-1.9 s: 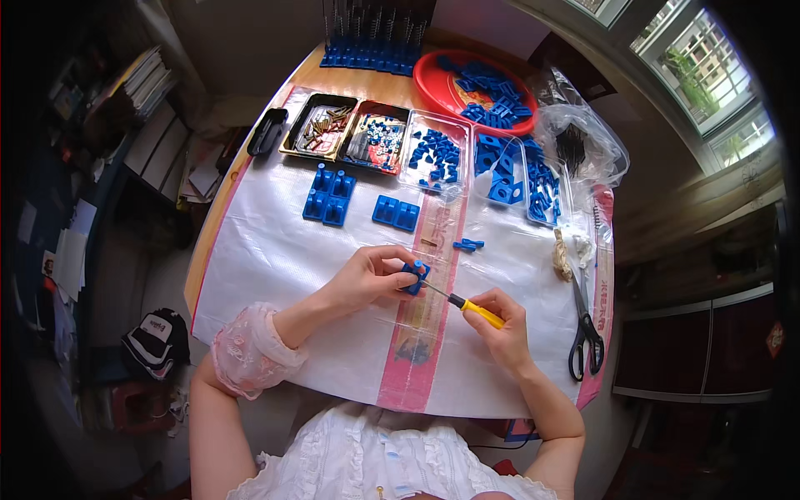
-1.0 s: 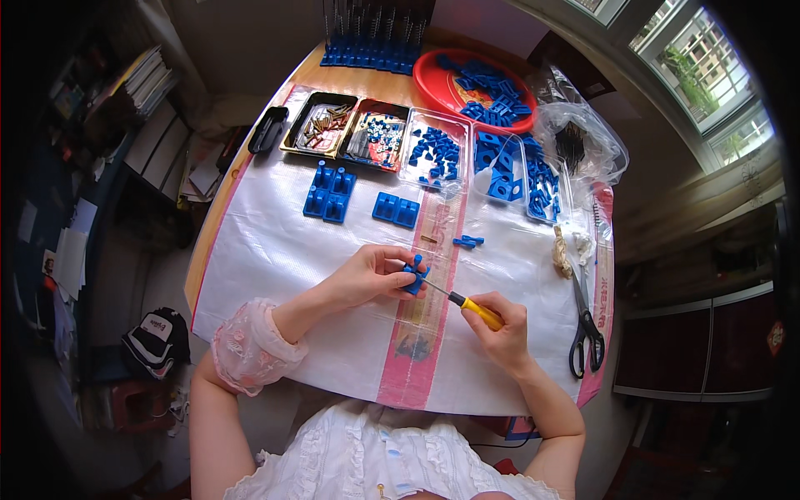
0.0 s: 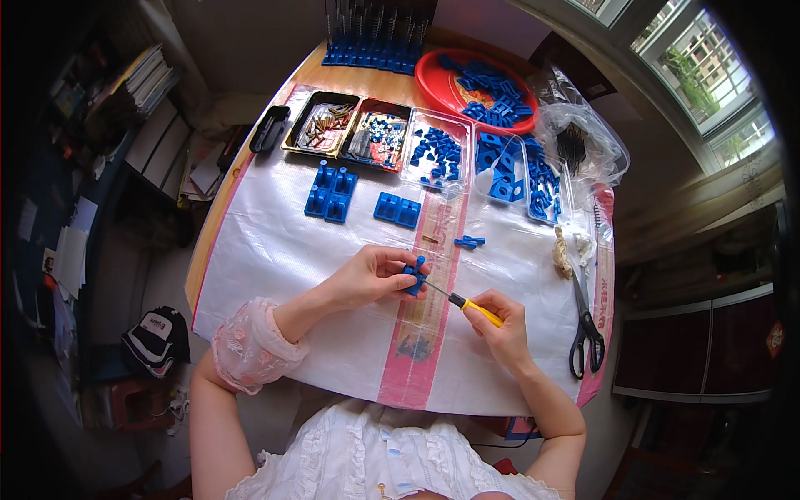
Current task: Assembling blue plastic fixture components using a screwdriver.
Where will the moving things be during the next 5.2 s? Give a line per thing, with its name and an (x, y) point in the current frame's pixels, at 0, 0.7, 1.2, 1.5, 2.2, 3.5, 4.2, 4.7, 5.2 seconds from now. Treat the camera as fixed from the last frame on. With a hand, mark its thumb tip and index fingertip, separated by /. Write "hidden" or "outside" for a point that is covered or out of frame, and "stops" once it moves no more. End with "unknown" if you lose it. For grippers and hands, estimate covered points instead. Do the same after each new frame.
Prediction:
yellow-handled screwdriver: (468, 304) (502, 276) (474, 314) (471, 318) (472, 297) (473, 295) (471, 298) stops
blue fixture with lever: (414, 280) (428, 284) (440, 316) (439, 317) (419, 264) (420, 272) stops
left hand: (414, 279)/(426, 270) (423, 298)/(435, 274) (436, 331)/(446, 308) (436, 332)/(443, 310) (414, 256)/(425, 248) (414, 263)/(429, 259) (413, 261)/(428, 257) (416, 269)/(428, 263) (415, 273)/(431, 267)
right hand: (466, 311)/(467, 310) (500, 286)/(500, 278) (454, 319)/(458, 303) (452, 321)/(454, 307) (469, 306)/(477, 294) (472, 305)/(480, 289) (472, 306)/(478, 295) stops

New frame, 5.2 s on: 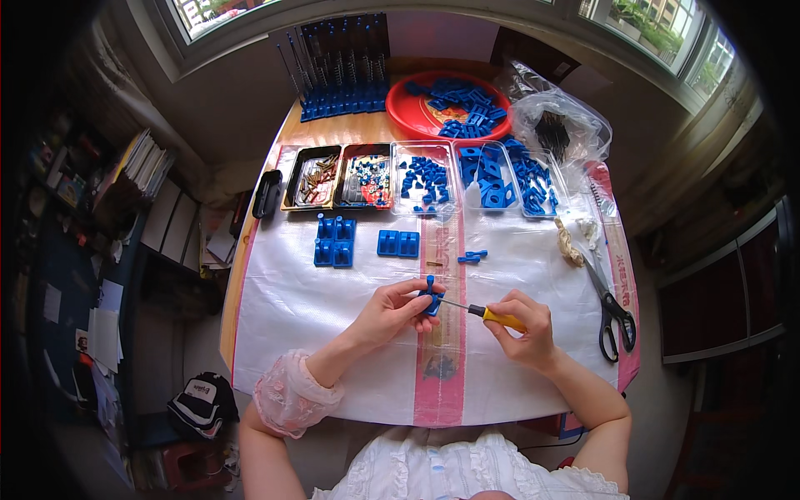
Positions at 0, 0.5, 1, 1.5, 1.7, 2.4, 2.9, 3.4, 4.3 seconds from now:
blue fixture with lever: (430, 301) (430, 300) (429, 298) (428, 305) (428, 301) (430, 299) (431, 306) (431, 305) (390, 264)
left hand: (426, 298)/(441, 289) (425, 295)/(441, 286) (422, 292)/(441, 285) (422, 295)/(439, 292) (422, 295)/(440, 291) (427, 299)/(437, 288) (428, 305)/(433, 298) (428, 304)/(431, 298) (400, 267)/(396, 253)

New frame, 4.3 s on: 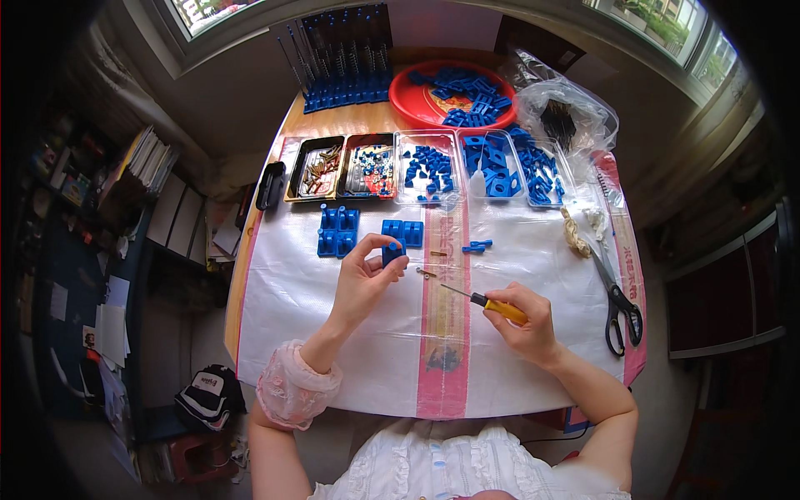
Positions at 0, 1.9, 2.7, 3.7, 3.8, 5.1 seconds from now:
yellow-handled screwdriver: (488, 302) (473, 315) (492, 291) (534, 256) stops
blue fixture with lever: (392, 255) hidden (366, 227) stops
blue slotted fixture base: (412, 234) (412, 234) (405, 273) (415, 291) (419, 293) (450, 306)
blue slotted fixture base: (392, 230) hidden (386, 269) hidden hidden (385, 273)
small blue lever: (472, 250) (472, 250) (472, 250) (472, 250) (472, 250) (485, 291)
left hand: (403, 258)/(399, 244) (403, 238)/(406, 223) (393, 292)/(412, 271) (417, 306)/(417, 272) (421, 311)/(421, 275) (456, 318)/(461, 296)
right hand: (487, 311)/(490, 294) (476, 323)/(474, 311) (492, 299)/(496, 286) (488, 296)/(487, 257) (481, 301)/(480, 259) (489, 297)/(494, 292)

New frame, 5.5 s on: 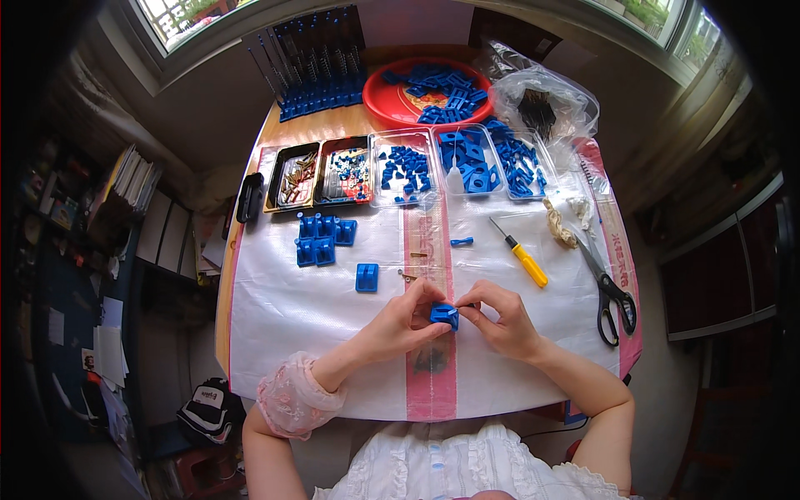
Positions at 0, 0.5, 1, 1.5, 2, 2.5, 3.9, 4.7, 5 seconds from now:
blue slotted fixture base: (444, 316) (449, 326) (449, 325) (450, 327) (448, 321) (396, 260) (397, 264) (438, 298) (439, 301)
small blue lever: (455, 310) (458, 314) (458, 316) (460, 312) (461, 308) (392, 241) (385, 248) (438, 283) (441, 286)
brass screw: (419, 255) (419, 255) (419, 255) (419, 255) (419, 255) (419, 255) hidden (450, 305) (449, 304)
left hand: (444, 326)/(444, 300) (448, 335)/(446, 303) (449, 331)/(451, 308) (450, 335)/(461, 314) (447, 327)/(459, 307) (396, 262)/(401, 244) (397, 267)/(397, 248) (443, 308)/(442, 284) (446, 313)/(444, 286)
right hand: (463, 312)/(461, 304) (465, 315)/(463, 309) (464, 315)/(465, 310) (463, 316)/(461, 313) (467, 314)/(460, 294) (469, 305)/(462, 291) (420, 253)/(415, 240) (457, 309)/(459, 303) (455, 314)/(456, 307)

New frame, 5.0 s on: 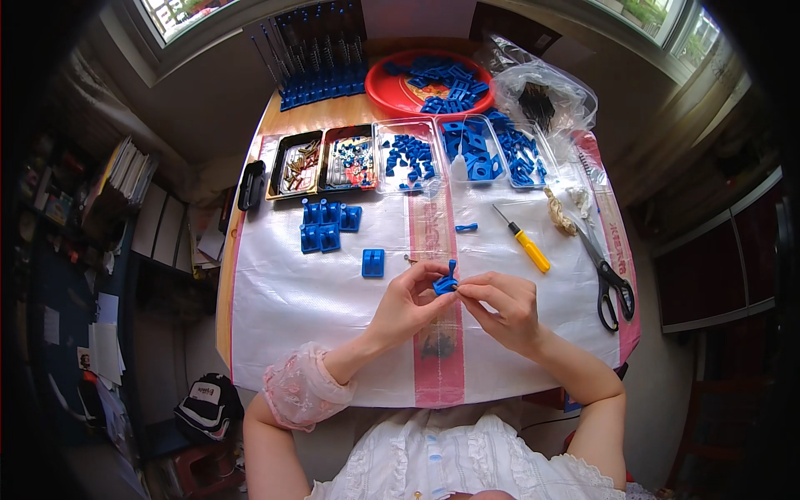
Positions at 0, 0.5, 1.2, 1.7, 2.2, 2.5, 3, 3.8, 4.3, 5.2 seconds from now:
small blue lever: (451, 269) (461, 262) (452, 265) (446, 274) (476, 238) (476, 238) (476, 238) (467, 273) (460, 273) (449, 273)
left hand: (454, 297)/(450, 271) (448, 295)/(445, 273) (442, 286)/(441, 273) (447, 292)/(454, 270) (447, 302)/(454, 277) (449, 300)/(450, 277) (450, 304)/(450, 276) (450, 305)/(453, 276) (453, 311)/(456, 281) (444, 292)/(454, 279)
right hand: (463, 298)/(465, 290) (471, 293)/(472, 287) (470, 294)/(468, 287) (468, 297)/(464, 288) (465, 296)/(464, 287) (464, 295)/(464, 288) (477, 280)/(478, 265) (477, 286)/(475, 273) (466, 299)/(464, 287) (468, 297)/(471, 272)

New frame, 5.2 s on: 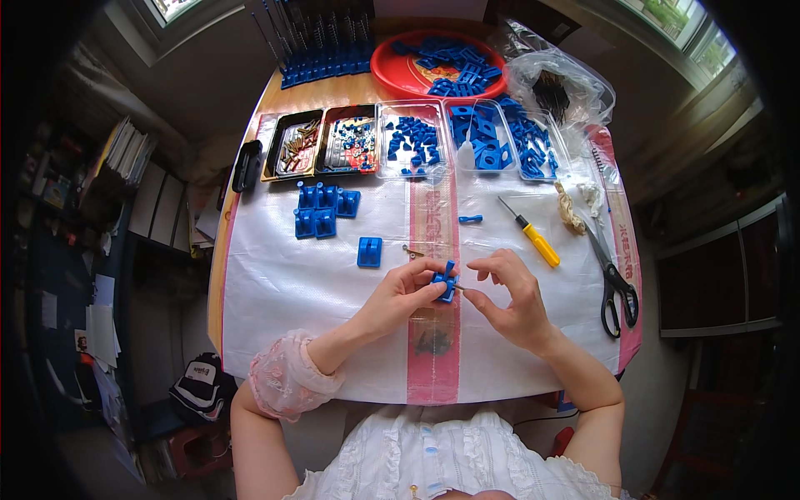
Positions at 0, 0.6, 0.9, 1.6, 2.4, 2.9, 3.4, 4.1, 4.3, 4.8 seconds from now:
small blue lever: (449, 270) (444, 276) (443, 279) (442, 278) (443, 279) (438, 283) (438, 283) (438, 282) (431, 276) (433, 287)
right hand: (467, 294)/(472, 268) (465, 294)/(470, 288) (463, 296)/(467, 288) (463, 297)/(467, 291) (462, 300)/(465, 293) (463, 298)/(468, 293) (463, 299)/(469, 295) stops

